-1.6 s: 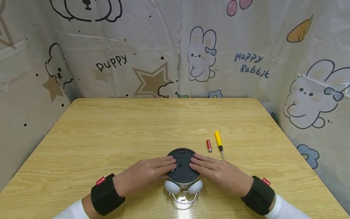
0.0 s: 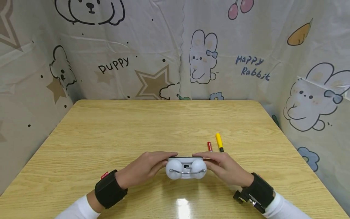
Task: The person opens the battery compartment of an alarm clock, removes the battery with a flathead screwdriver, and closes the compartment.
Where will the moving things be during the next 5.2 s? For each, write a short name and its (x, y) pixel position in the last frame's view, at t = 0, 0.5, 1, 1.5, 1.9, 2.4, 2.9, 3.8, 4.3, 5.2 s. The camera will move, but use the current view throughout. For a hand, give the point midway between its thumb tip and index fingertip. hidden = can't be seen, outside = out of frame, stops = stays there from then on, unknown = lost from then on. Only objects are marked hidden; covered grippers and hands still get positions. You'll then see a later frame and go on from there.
left hand: (171, 157) (171, 152) (170, 150) (165, 148) (169, 153) (169, 153) (170, 152) (172, 162) (170, 166) (170, 167)
right hand: (193, 158) (193, 152) (191, 153) (189, 153) (188, 156) (189, 156) (189, 154) (187, 160) (187, 164) (187, 165)

